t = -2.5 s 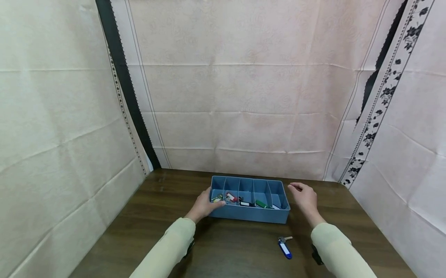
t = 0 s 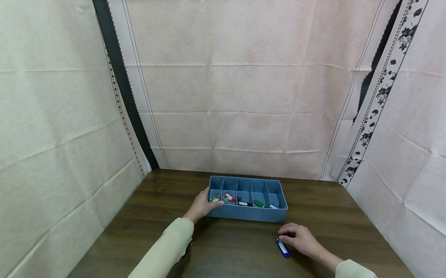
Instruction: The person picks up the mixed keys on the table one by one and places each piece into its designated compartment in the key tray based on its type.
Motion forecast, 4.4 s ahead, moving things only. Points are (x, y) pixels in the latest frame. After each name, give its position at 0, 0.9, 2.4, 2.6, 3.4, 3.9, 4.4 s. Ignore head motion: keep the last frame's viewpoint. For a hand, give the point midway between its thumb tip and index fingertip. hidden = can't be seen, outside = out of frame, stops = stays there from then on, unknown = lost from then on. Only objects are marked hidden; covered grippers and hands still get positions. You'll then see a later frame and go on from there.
key with blue tag: (282, 247) (283, 248) (274, 218) (274, 214) (276, 196) stops
right hand: (277, 235) (275, 240) (273, 213) (274, 206) (277, 187) (278, 185) (279, 183)

